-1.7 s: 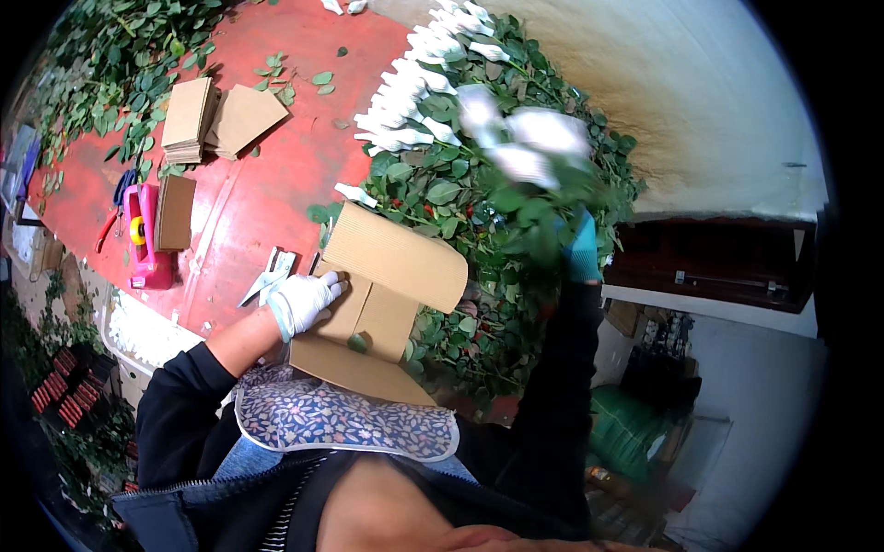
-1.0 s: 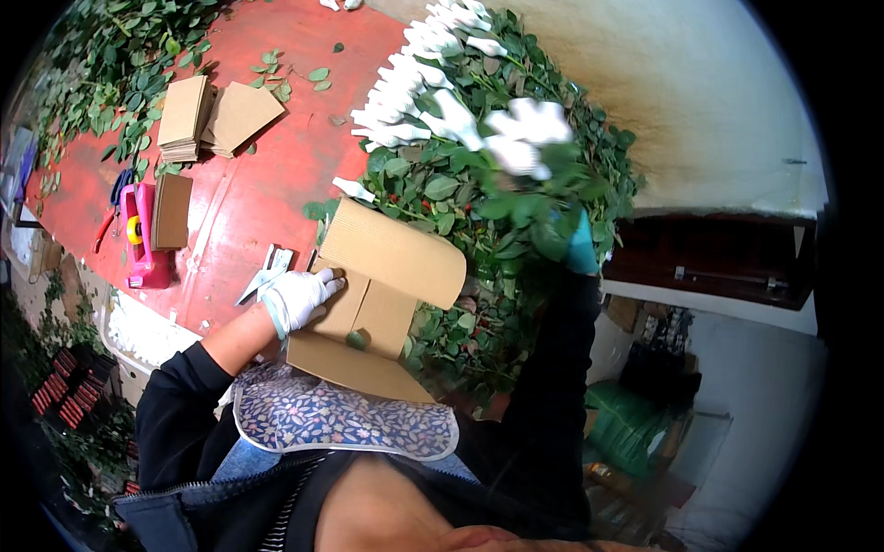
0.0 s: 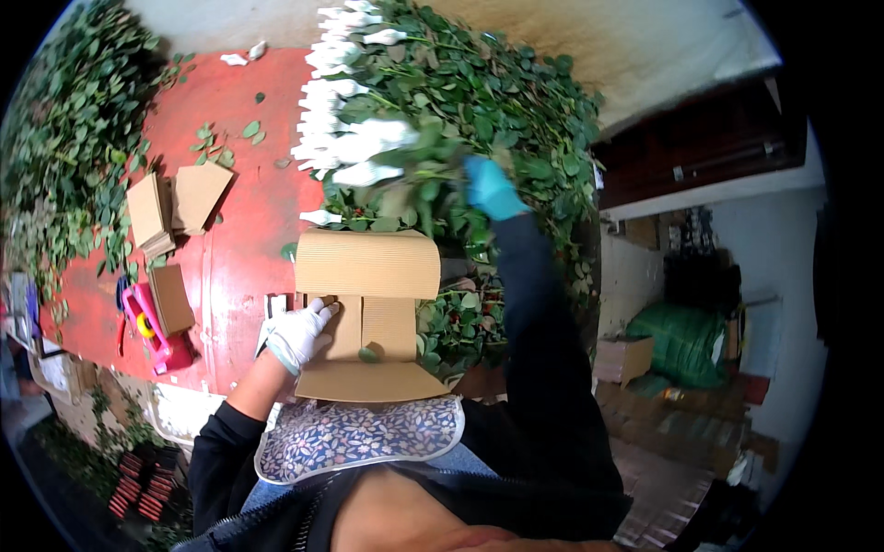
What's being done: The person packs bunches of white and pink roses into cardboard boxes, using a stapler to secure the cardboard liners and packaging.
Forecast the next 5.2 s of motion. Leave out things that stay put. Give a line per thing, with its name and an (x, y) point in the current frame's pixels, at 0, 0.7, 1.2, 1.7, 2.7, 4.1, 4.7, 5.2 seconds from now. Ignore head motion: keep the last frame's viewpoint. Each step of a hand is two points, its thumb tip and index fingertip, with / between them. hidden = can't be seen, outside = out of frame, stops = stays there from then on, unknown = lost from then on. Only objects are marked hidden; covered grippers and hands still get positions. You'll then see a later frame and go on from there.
bunch of long-stemmed roses: (435, 166) (686, 320) (704, 330) (727, 327) (615, 96) (398, 324) (378, 326) (388, 324)
left hand: (326, 340)/(335, 307) (320, 336)/(330, 303) (323, 336)/(332, 303) (326, 334)/(336, 301) (322, 328)/(334, 296) (336, 346)/(341, 324) (323, 344)/(336, 322) (328, 343)/(353, 320)
right hand: (458, 184)/(457, 166) (698, 328)/(709, 336) (733, 330)/(738, 337) (739, 365)/(744, 365) (624, 123)/(624, 107) (421, 302)/(415, 288) (406, 312)/(398, 300) (419, 305)/(416, 296)

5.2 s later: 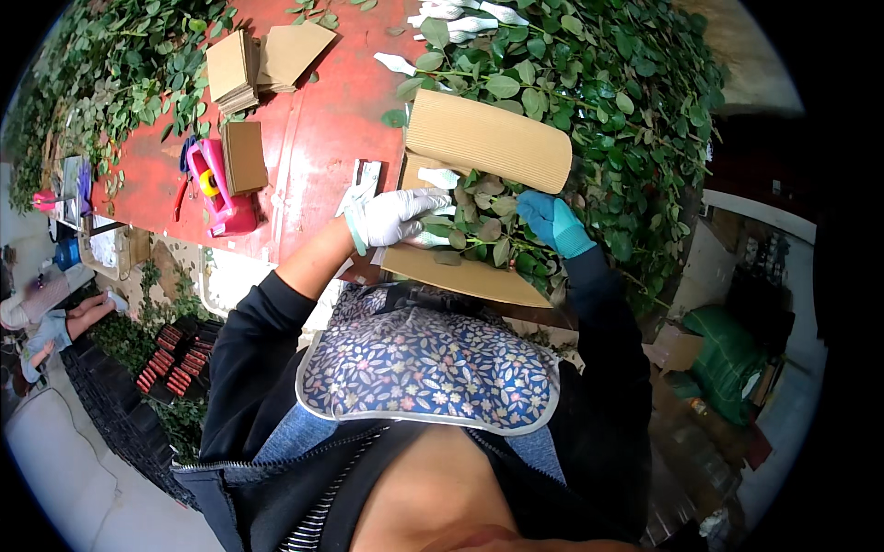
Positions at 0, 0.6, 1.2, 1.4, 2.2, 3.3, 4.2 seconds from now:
bunch of long-stemmed roses: (486, 221) (488, 231) (497, 235) (506, 236) (508, 245) (495, 243) (497, 231)
single long-stemmed rose: hidden hidden hidden hidden (529, 116) (496, 106) (512, 120)
left hand: (417, 225)/(451, 205) (430, 238)/(449, 209) (428, 230)/(453, 213) (428, 237)/(455, 215) (425, 233)/(455, 223) (413, 232)/(440, 216) (419, 226)/(443, 211)
right hand: (522, 210)/(520, 199) (519, 226)/(509, 210) (539, 95)/(536, 65) (522, 93)/(518, 80) (580, 139)/(576, 131) (596, 147)/(592, 119) (566, 147)/(558, 130)

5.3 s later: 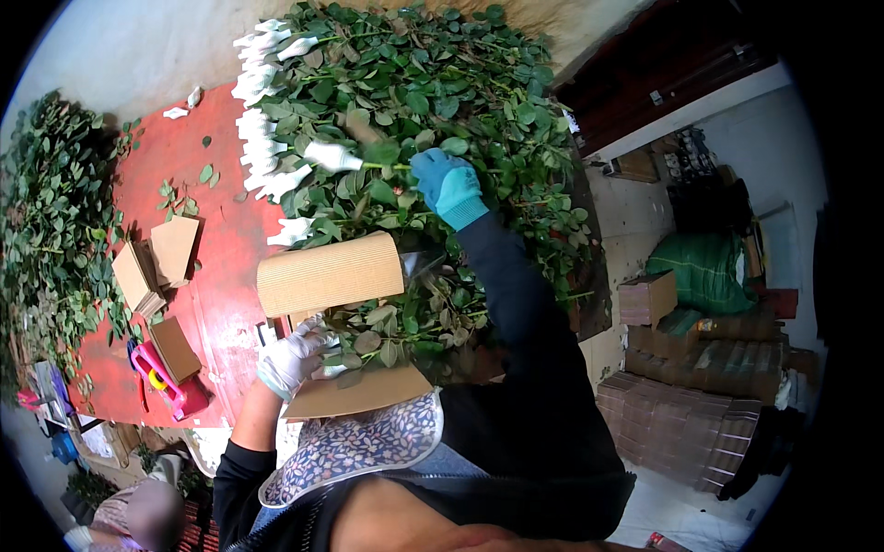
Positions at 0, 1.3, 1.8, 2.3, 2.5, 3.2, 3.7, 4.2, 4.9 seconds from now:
single long-stemmed rose: (394, 168) (375, 302) (397, 319) (358, 218) (363, 201) stops
single long-stemmed rose: hidden hidden hidden hidden hidden (458, 67) (372, 311) (385, 285) (375, 302)
white mesh bud sleeve: hidden hidden hidden hidden hidden outside (332, 318) (335, 294) (336, 298)
left hand: (317, 362)/(329, 341) (321, 353)/(330, 333) (315, 359)/(322, 337) (319, 360)/(327, 340) (318, 362)/(327, 343) (325, 367)/(338, 340) (333, 350)/(343, 332) (328, 349)/(337, 322) (336, 348)/(338, 327)
right hand: (416, 187)/(410, 175) (406, 299)/(401, 292) (435, 315)/(431, 304) (382, 217)/(382, 206) (380, 152)/(376, 142) (481, 71)/(476, 52) (399, 304)/(406, 301) (423, 288)/(426, 286) (365, 311)/(359, 293)

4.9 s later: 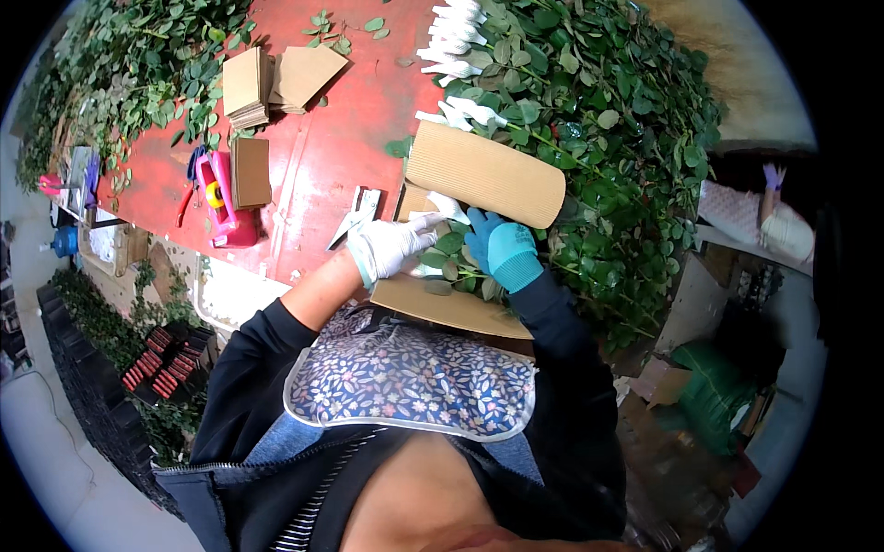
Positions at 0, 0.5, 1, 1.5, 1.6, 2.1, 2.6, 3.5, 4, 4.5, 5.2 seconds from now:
bunch of long-stemmed roses: (467, 262) (458, 263) (453, 265) (448, 269) (449, 268) (457, 267) (459, 260) (462, 259) (463, 254) (462, 248) (473, 250)
single long-stemmed rose: (486, 232) (480, 232) (473, 232) (468, 233) (470, 231) (478, 234) (480, 235) (483, 235) (483, 232) stops
white mesh bud sleeve: (446, 206) (437, 209) (384, 241) (362, 251) (361, 249) (361, 267) (361, 285) (334, 297) hidden hidden hidden
white mesh bud sleeve: (425, 270) (425, 270) (425, 270) (425, 270) (425, 270) (425, 270) (425, 270) (425, 270) (425, 270) (425, 272) (396, 267)
left hand: (424, 253)/(436, 234) (438, 208)/(435, 203) (383, 213)/(382, 208) (385, 206)/(387, 205) (371, 197)/(374, 194) (411, 238)/(409, 235) (389, 249)/(380, 253) (292, 310)/(282, 285) (315, 285)/(318, 274) (414, 283)/(409, 270) (386, 256)/(379, 248)
right hand: (470, 234)/(474, 214) (469, 236)/(476, 226) (466, 242)/(469, 222) (462, 239)/(466, 218) (462, 241)/(465, 218) (475, 257)/(471, 244) (469, 272)/(472, 259) (473, 264)/(486, 261) (476, 267)/(478, 254) (457, 281)/(460, 269) (458, 284)/(467, 283)

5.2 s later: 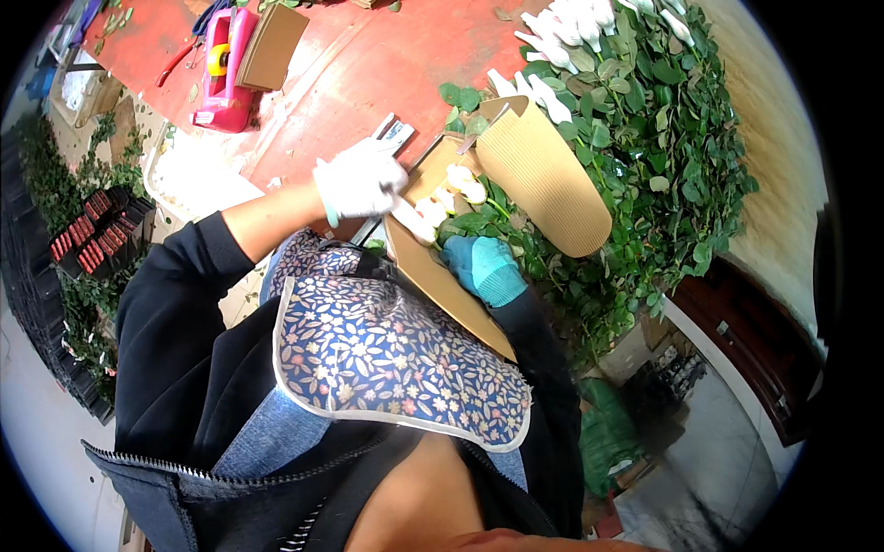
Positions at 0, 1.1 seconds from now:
left hand: (395, 198)/(388, 185) (423, 185)/(434, 173)
right hand: (449, 254)/(456, 256) (470, 250)/(489, 232)

